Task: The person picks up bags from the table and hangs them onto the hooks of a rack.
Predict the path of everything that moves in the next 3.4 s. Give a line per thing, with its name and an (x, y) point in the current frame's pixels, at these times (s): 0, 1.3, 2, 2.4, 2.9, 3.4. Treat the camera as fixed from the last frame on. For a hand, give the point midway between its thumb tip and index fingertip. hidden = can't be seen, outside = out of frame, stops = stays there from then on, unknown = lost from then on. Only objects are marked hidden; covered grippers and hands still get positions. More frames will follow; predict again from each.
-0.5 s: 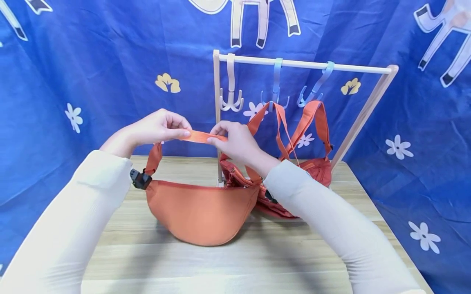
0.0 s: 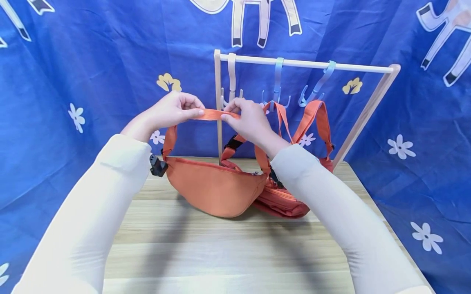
left hand: (191, 113) (200, 91) (203, 104) (196, 109) (188, 114) (174, 123)
right hand: (210, 114) (217, 96) (217, 105) (220, 106) (226, 110) (251, 118)

